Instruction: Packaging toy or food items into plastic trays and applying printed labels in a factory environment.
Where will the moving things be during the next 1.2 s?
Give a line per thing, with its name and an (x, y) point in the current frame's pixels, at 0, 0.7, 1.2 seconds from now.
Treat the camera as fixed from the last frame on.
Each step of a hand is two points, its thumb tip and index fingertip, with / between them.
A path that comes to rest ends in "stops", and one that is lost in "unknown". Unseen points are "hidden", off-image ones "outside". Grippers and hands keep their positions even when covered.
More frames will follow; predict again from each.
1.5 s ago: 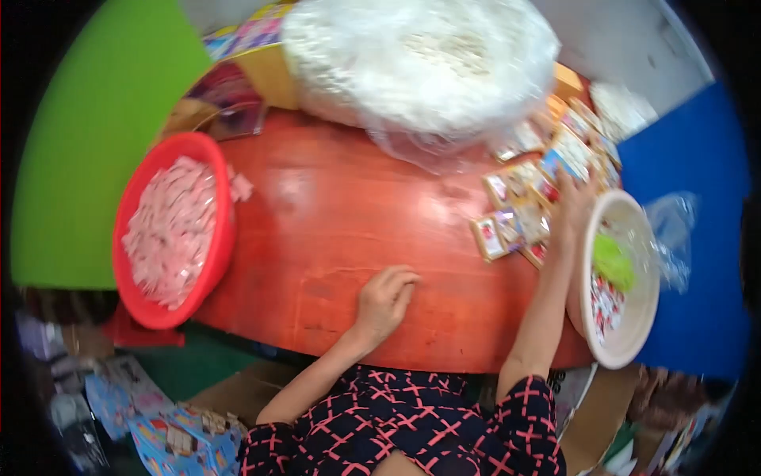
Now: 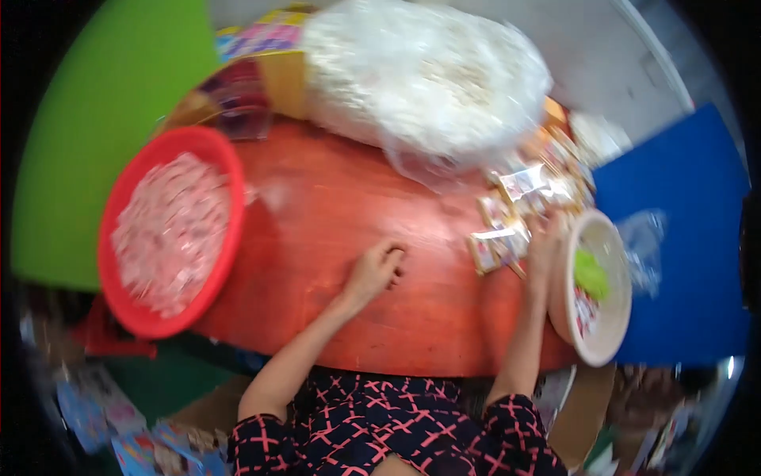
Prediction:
left hand: (400, 251)/(406, 254) (395, 254)/(396, 261) (380, 218)/(387, 217)
right hand: (533, 224)/(542, 212) (501, 320)/(503, 323) outside

